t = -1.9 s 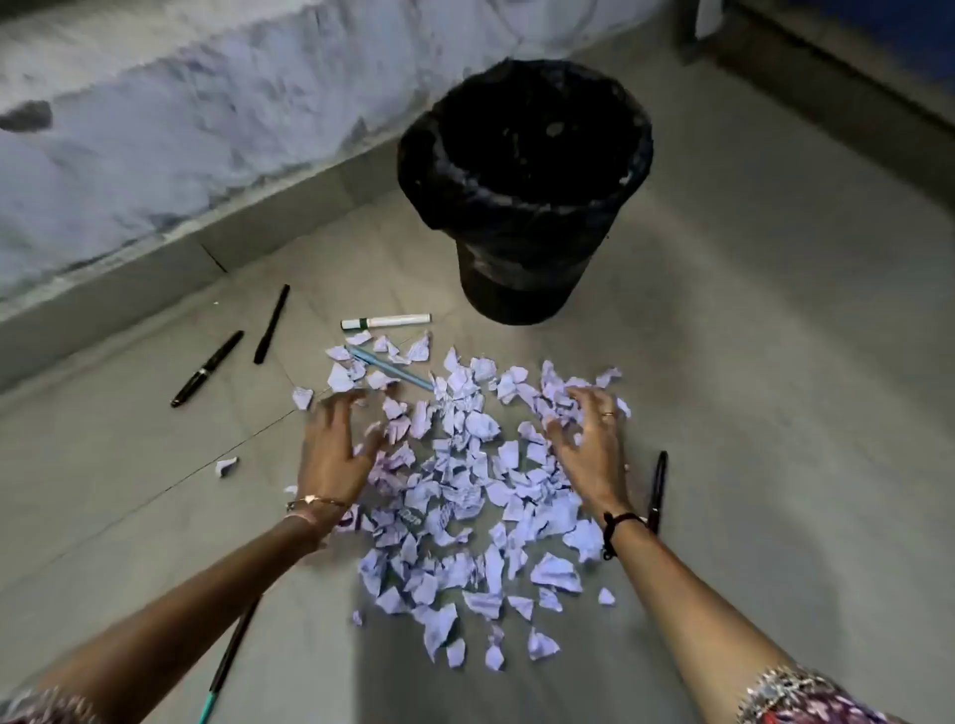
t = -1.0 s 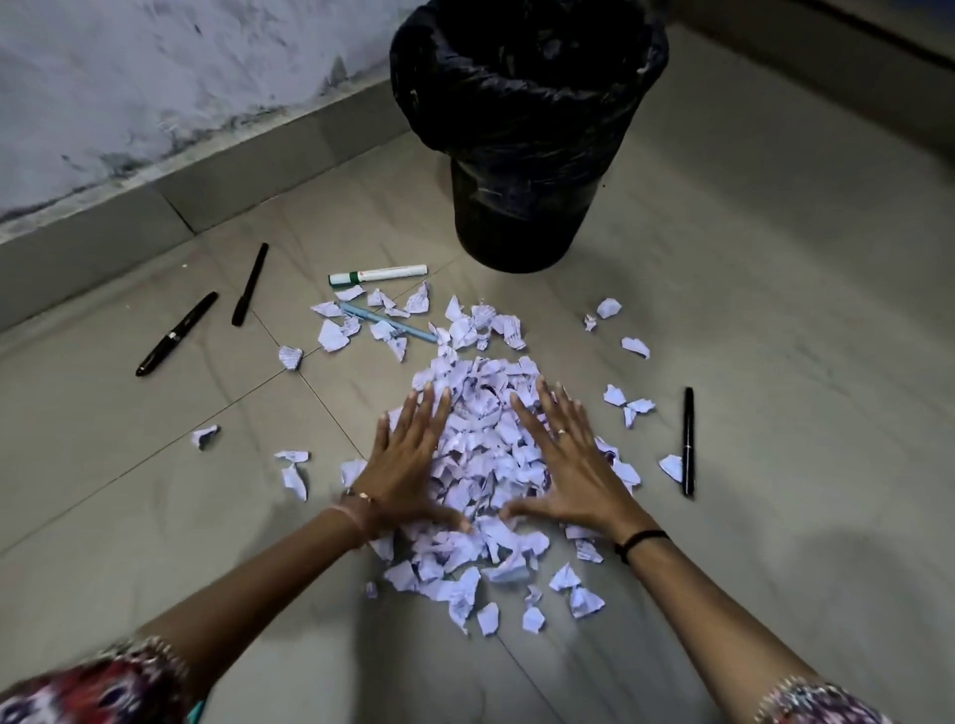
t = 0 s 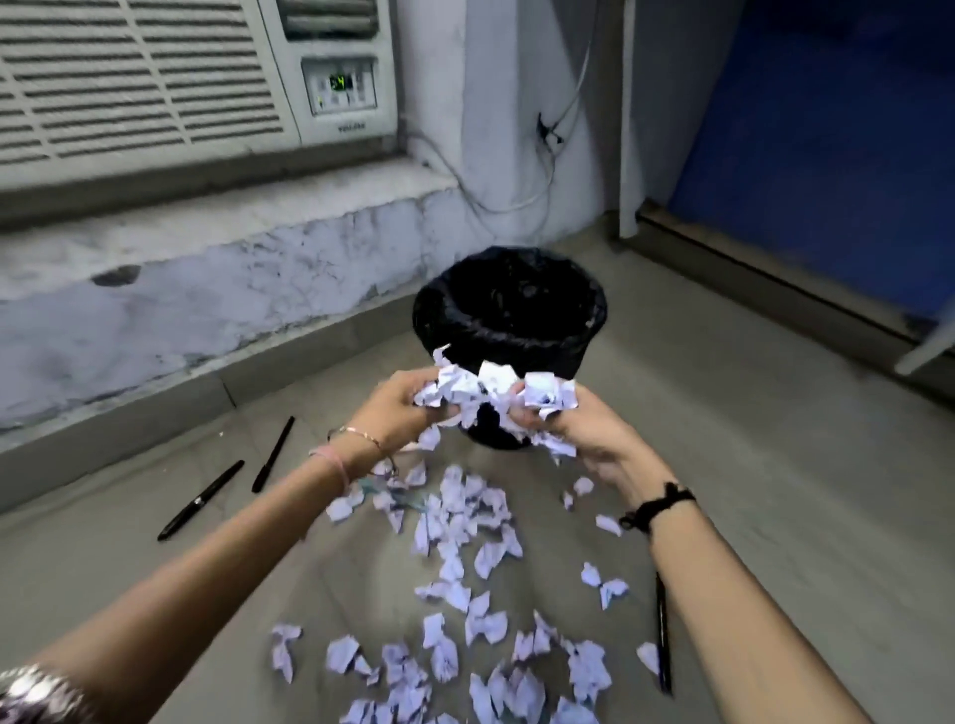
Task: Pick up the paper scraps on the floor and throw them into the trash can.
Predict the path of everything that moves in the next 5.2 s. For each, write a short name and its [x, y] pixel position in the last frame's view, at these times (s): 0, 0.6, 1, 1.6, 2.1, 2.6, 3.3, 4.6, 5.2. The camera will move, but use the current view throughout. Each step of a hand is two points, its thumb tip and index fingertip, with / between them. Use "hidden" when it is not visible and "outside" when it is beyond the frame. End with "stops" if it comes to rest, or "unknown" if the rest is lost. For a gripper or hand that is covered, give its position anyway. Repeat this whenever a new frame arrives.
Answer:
bunch of paper scraps: [495, 391] [528, 306] hidden hidden hidden hidden hidden hidden hidden
bunch of paper scraps: [463, 515] [463, 515] [463, 515] [463, 515] [449, 525] [462, 530] [429, 536] [451, 557] [484, 555]
light blue pen: [399, 478] [399, 478] [399, 478] [399, 478] [339, 464] [291, 472] stops
left hand: [462, 413]/[470, 398] [520, 281]/[502, 262] [471, 338]/[483, 331] [373, 483]/[379, 476] [328, 478]/[321, 468] [303, 507]/[304, 484] [286, 562]/[270, 523] [433, 552]/[427, 508] [464, 534]/[459, 492]
right hand: [513, 419]/[510, 407] [538, 267]/[542, 274] [492, 337]/[488, 335] [416, 453]/[387, 442] [430, 492]/[407, 492] [379, 489]/[365, 463] [394, 511]/[388, 490] [466, 535]/[469, 504] [525, 516]/[526, 485]

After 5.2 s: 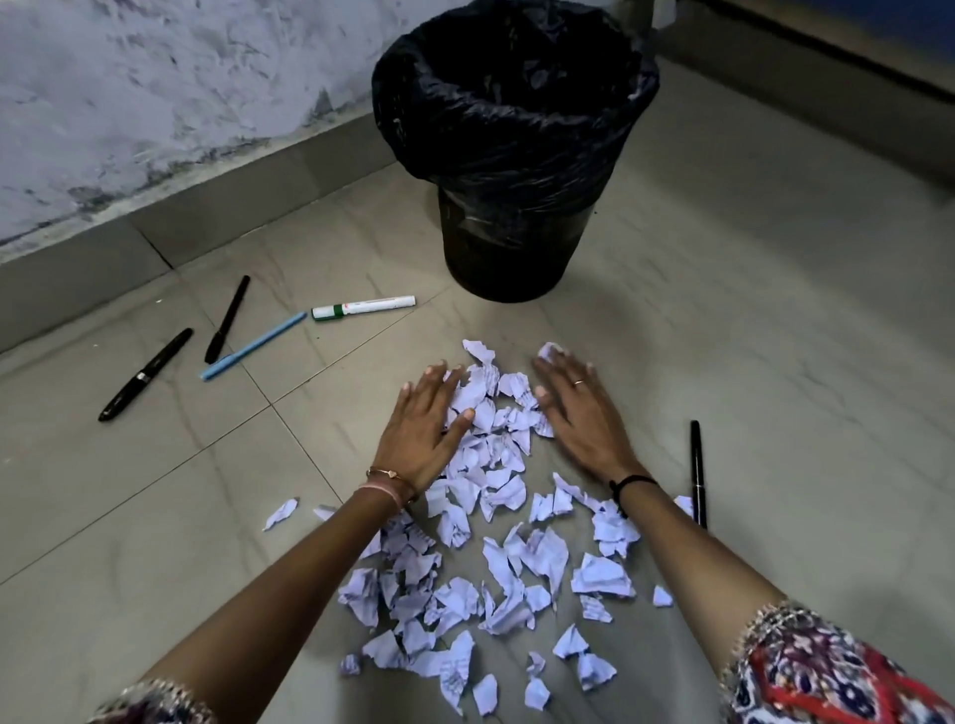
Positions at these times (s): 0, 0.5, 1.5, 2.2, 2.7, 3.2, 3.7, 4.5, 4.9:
bunch of paper scraps: [492, 433] [467, 478] [466, 472] [525, 146] [533, 59] hidden hidden hidden hidden
bunch of paper scraps: hidden hidden [457, 529] [457, 529] [457, 529] [457, 529] [433, 600] [514, 586] [529, 578]
left hand: [468, 411]/[458, 365] [450, 440]/[443, 397] [443, 482]/[443, 459] [461, 192]/[465, 158] [511, 19]/outside [512, 141]/[526, 131] [323, 520]/[303, 476] [495, 675]/[466, 513] [514, 658]/[493, 490]
right hand: [540, 388]/[539, 353] [465, 409]/[457, 383] [481, 495]/[459, 467] [525, 174]/[550, 150] [544, 11]/outside [528, 154]/[524, 147] [426, 452]/[431, 412] [634, 516]/[658, 481] [543, 604]/[580, 505]

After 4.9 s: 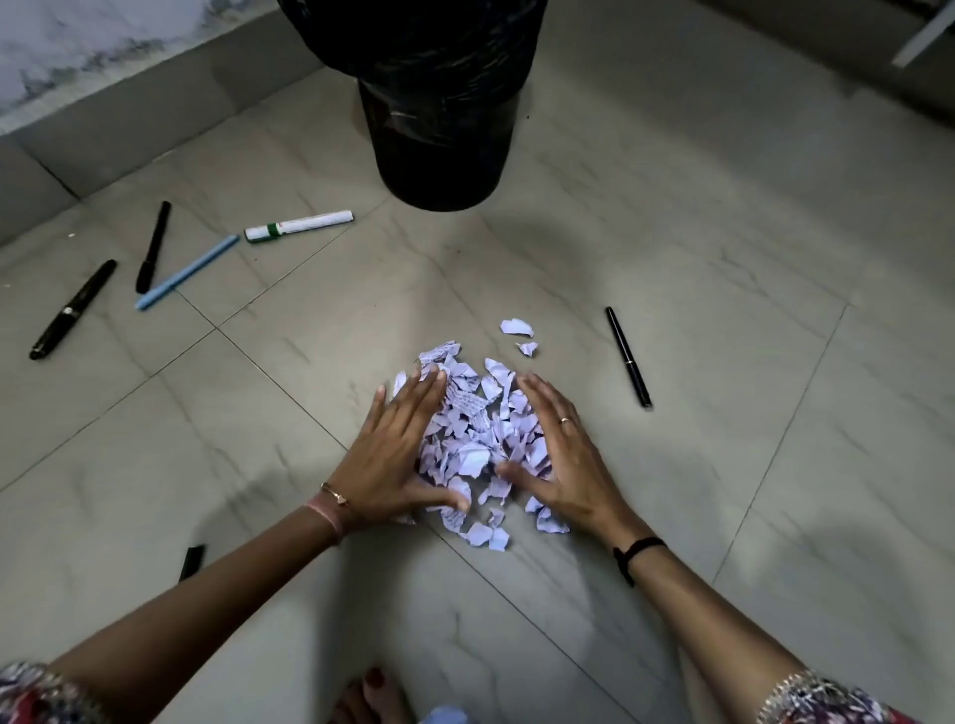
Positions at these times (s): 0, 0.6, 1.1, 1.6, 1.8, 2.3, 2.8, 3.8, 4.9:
bunch of paper scraps: [477, 436] [463, 382] [451, 388] [449, 331] [452, 216] outside outside hidden hidden
bunch of paper scraps: hidden hidden [416, 453] [416, 453] [416, 453] hidden hidden [433, 436] [476, 432]
left hand: [471, 507]/[442, 374] [442, 431]/[397, 307] [434, 398]/[438, 357] [416, 347]/[414, 333] [409, 242]/[396, 227] outside outside [361, 444]/[352, 370] [426, 480]/[414, 402]
right hand: [493, 460]/[522, 378] [490, 411]/[504, 306] [487, 413]/[450, 373] [474, 347]/[465, 330] [473, 211]/[472, 200] outside outside [421, 340]/[415, 311] [529, 477]/[522, 401]

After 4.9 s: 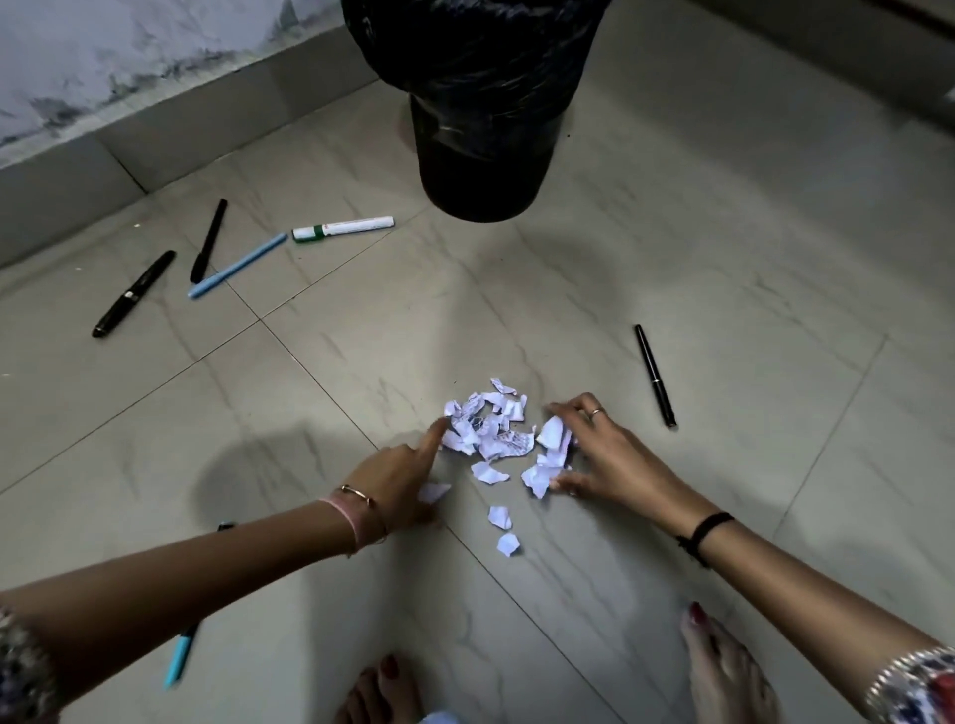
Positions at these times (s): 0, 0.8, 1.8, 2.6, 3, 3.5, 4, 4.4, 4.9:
bunch of paper scraps: [500, 436] [480, 440] [479, 430] [479, 371] outside outside hidden hidden hidden
left hand: [448, 480]/[441, 403] [467, 491]/[452, 372] [475, 462]/[466, 391] [445, 385]/[448, 377] [457, 43]/[449, 33] outside [482, 47]/[495, 30] [458, 335]/[475, 340] [428, 359]/[443, 367]
right hand: [548, 485]/[546, 410] [508, 532]/[499, 399] [477, 455]/[476, 399] [489, 384]/[503, 382] [513, 58]/[523, 50] outside [527, 68]/[524, 60] [520, 367]/[514, 364] [537, 469]/[526, 477]

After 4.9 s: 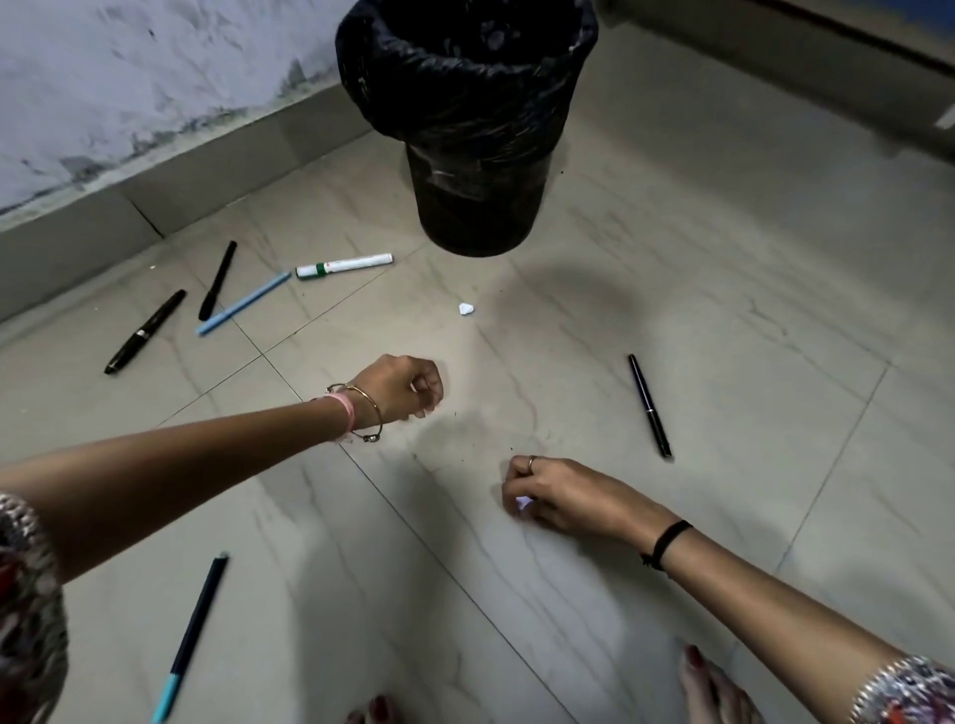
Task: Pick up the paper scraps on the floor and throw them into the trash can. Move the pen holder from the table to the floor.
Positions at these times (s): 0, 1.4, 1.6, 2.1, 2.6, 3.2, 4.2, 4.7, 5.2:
small paper scrap: [466, 309] [456, 351] [447, 353] [423, 358] outside hidden hidden hidden hidden
torn paper scraps: [524, 502] [535, 457] [541, 489] [541, 415] outside hidden hidden hidden hidden
left hand: [421, 392]/[436, 399] [460, 357]/[458, 353] [443, 379]/[440, 373] [438, 371]/[435, 366] outside outside unknown
right hand: [529, 502]/[519, 510] [534, 461]/[529, 466] [541, 489]/[537, 493] [533, 417]/[544, 421] outside outside unknown

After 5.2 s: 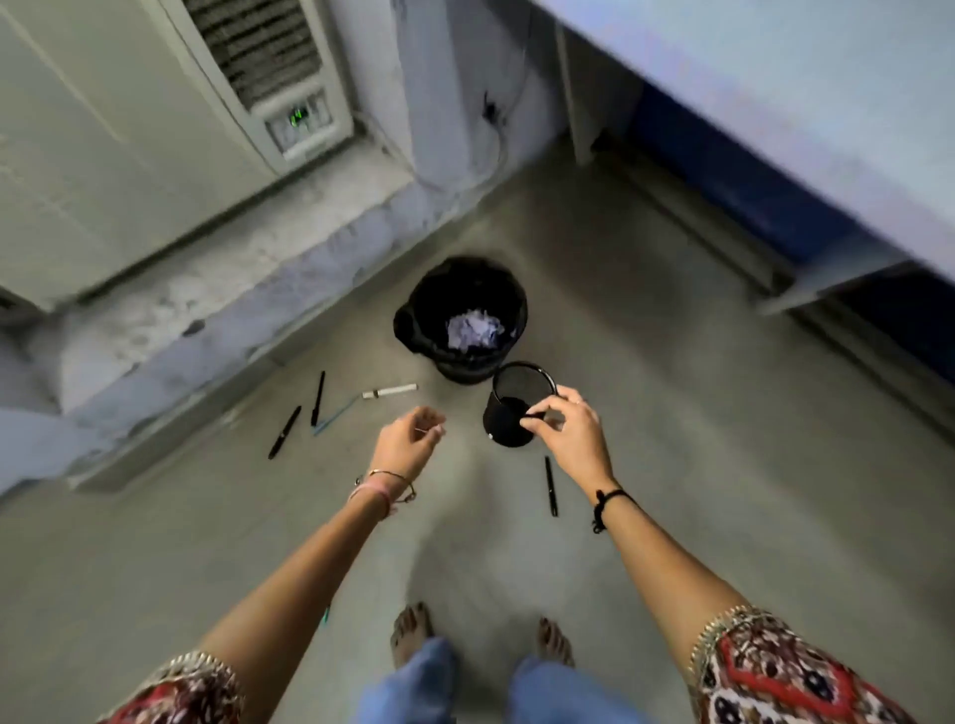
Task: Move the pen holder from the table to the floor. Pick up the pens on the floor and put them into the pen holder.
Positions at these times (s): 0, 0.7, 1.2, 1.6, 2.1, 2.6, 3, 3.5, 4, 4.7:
black mesh pen holder: [518, 405] [453, 454] stops
light blue pen: [336, 415] [336, 415] [336, 415] [336, 415] [336, 415] [336, 415] [336, 415] [344, 421] [350, 423] [441, 460]
white marker with green cap: [389, 391] [389, 391] [389, 391] [389, 391] [389, 391] [389, 391] [389, 391] [390, 407] [387, 420] [449, 476]
black pen with silver band: [551, 487] [551, 487] [543, 482] [442, 468] [416, 490] [469, 467] [455, 466] stops
black pen with teal end: [325, 615] [325, 615] [325, 615] [338, 599] [319, 608] [414, 476] [449, 473] stops
left hand: [439, 431]/[443, 425] [438, 480]/[437, 461] [423, 496]/[428, 493] [368, 569]/[348, 562] [324, 608]/[315, 620] [413, 482]/[414, 470] [437, 457]/[442, 450] [343, 436]/[340, 425] [351, 432]/[347, 431] [423, 436]/[420, 433]
right hand: [524, 428]/[529, 424] [460, 477]/[468, 455] [541, 499]/[537, 487] [445, 489]/[442, 485] [424, 508]/[415, 501] [470, 471]/[470, 470] [472, 457]/[475, 453] [394, 423]/[389, 405] [386, 431]/[391, 425] [457, 445]/[458, 440]

